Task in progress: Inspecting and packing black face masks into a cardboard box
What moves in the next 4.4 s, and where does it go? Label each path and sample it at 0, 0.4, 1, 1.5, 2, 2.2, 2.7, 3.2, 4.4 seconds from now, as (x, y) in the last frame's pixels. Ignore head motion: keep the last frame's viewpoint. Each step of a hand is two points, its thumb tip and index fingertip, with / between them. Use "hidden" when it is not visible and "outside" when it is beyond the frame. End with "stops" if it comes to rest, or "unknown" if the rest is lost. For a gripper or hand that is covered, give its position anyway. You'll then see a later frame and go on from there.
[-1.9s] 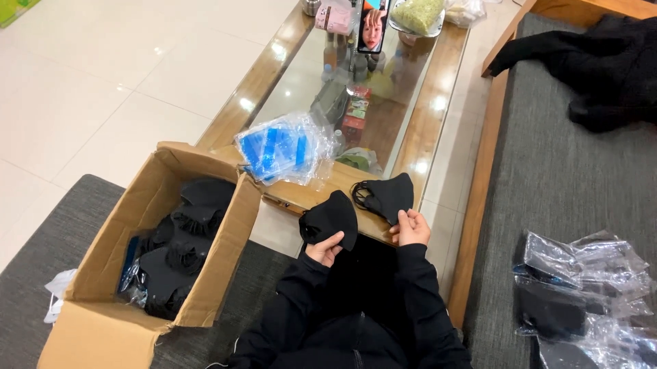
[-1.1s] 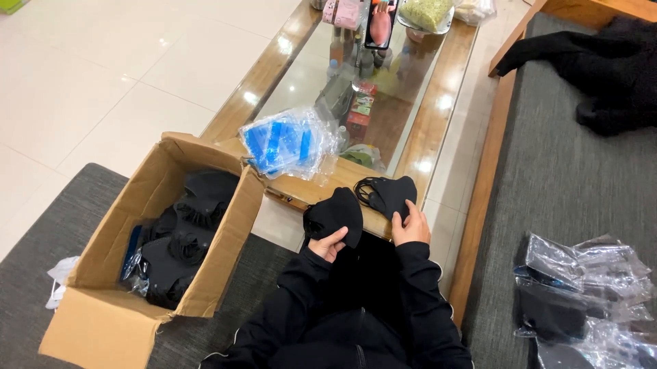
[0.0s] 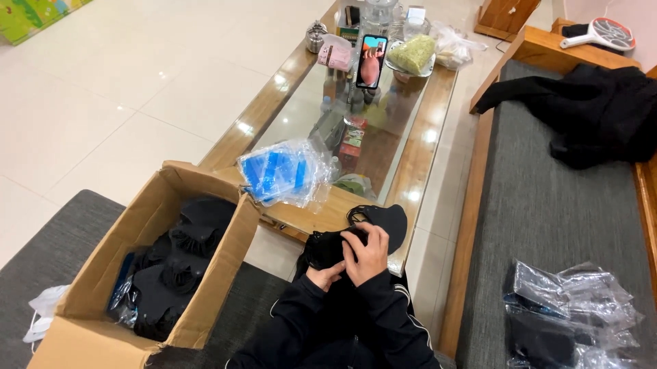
black face mask: hidden (332, 235) (367, 217) (383, 222) stops
left hand: (352, 261)/(335, 246) (337, 255)/(333, 242) (338, 253)/(327, 241) (337, 254)/(326, 241) (339, 256)/(328, 241) (340, 255)/(327, 241) (346, 257)/(331, 242) (353, 264)/(337, 246) (343, 255)/(326, 241)
right hand: (345, 241)/(342, 233) (342, 258)/(341, 250) (384, 233)/(387, 232) (400, 236)/(401, 235) (391, 229)/(408, 220) (388, 231)/(402, 225) (342, 248)/(360, 223) (345, 241)/(353, 217) (343, 257)/(344, 247)

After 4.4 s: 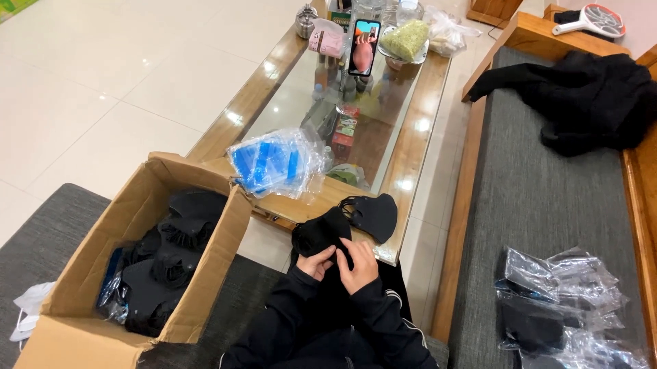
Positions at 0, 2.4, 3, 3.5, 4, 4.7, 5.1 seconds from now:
black face mask: hidden hidden hidden hidden hidden (328, 231) (373, 212)
right hand: (338, 249)/(339, 238) (354, 346)/outside (338, 246)/(354, 215) (343, 234)/(346, 210) (339, 235)/(340, 231) (352, 235)/(354, 229) (386, 224)/(389, 222)

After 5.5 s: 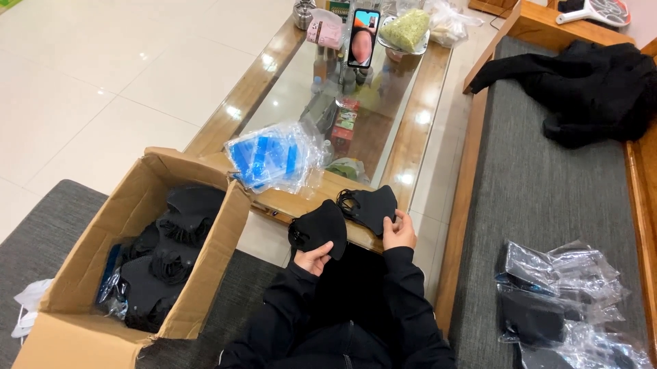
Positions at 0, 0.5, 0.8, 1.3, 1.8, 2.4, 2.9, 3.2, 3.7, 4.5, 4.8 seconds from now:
black face mask: hidden hidden hidden hidden (329, 226) (330, 224) (329, 225) (353, 207) (374, 205) stops
left hand: (333, 243)/(324, 231) (335, 244)/(323, 228) (338, 244)/(324, 227) (349, 250)/(332, 231) (342, 245)/(327, 231) (343, 247)/(328, 230) (341, 246)/(326, 229) (332, 241)/(322, 227) (331, 238)/(323, 227) (331, 241)/(319, 225) (337, 242)/(324, 227)
right hand: (387, 218)/(396, 212) (373, 223)/(379, 215) (336, 236)/(352, 215) (341, 227)/(342, 220) (337, 244)/(335, 238) (345, 240)/(347, 234) (345, 236)/(349, 231) (365, 225)/(369, 224) (384, 221)/(387, 220) (378, 222)/(388, 210) (374, 223)/(378, 213)

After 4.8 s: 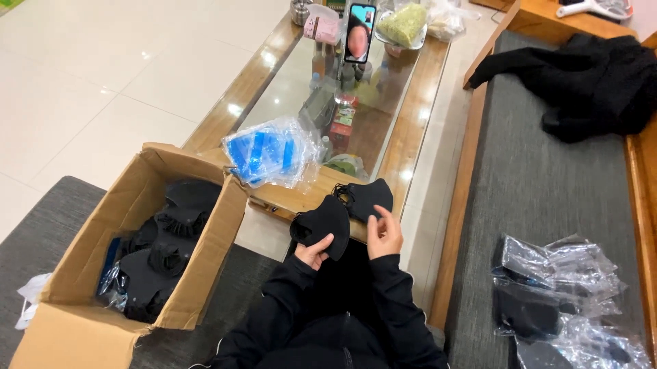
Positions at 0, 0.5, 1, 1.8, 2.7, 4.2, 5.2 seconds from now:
black face mask: hidden hidden (327, 221) (370, 198) stops
left hand: (336, 236)/(323, 221) (349, 250)/(333, 232) (339, 237)/(321, 224) (330, 237)/(322, 224) (332, 241)/(321, 224) (347, 252)/(336, 234) (335, 242)/(325, 225)
right hand: (372, 216)/(375, 207) (350, 221)/(349, 212) (337, 237)/(339, 231) (381, 213)/(384, 210) (384, 217)/(392, 205) (349, 224)/(348, 210) (347, 229)/(349, 223)

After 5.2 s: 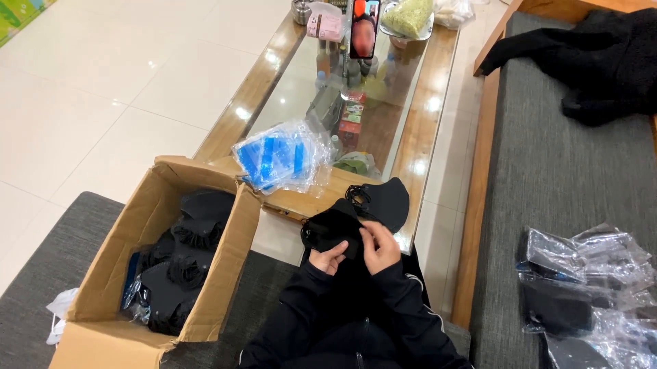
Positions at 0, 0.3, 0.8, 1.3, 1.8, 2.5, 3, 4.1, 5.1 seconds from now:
black face mask: (339, 224) (380, 193) (384, 199) (383, 199) (386, 200) (386, 200) (386, 200) hidden hidden
black face mask: hidden hidden hidden hidden hidden hidden (335, 221) (380, 197) (379, 200)
left hand: (350, 242)/(338, 225) (344, 241)/(334, 229) (346, 235)/(336, 229) (347, 241)/(336, 226) (352, 242)/(339, 225) (360, 253)/(349, 233) (350, 243)/(338, 226) (344, 239)/(336, 229) (343, 241)/(334, 227)
right hand: (361, 228)/(363, 222) (391, 210)/(395, 208) (401, 211)/(405, 207) (370, 219)/(372, 199) (357, 221)/(365, 195) (355, 224)/(352, 213) (346, 234)/(349, 226) (394, 207)/(397, 203) (393, 209)/(404, 196)

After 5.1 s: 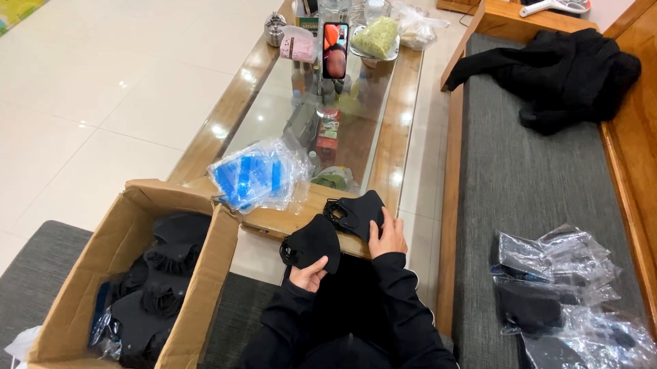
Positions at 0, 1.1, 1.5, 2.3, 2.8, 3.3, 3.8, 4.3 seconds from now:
black face mask: hidden hidden hidden hidden (317, 239) (331, 231) (361, 215) (360, 211)
left hand: (326, 256)/(316, 243) (329, 259)/(317, 245) (334, 262)/(322, 246) (341, 266)/(327, 250) (328, 255)/(316, 244) (326, 254)/(312, 249) (324, 249)/(312, 249) (327, 258)/(318, 249)
right hand: (373, 222)/(383, 209) (351, 235)/(354, 215) (336, 250)/(343, 221) (336, 242)/(337, 241) (330, 255)/(329, 249) (353, 235)/(355, 231) (375, 226)/(380, 220) (364, 227)/(375, 212)

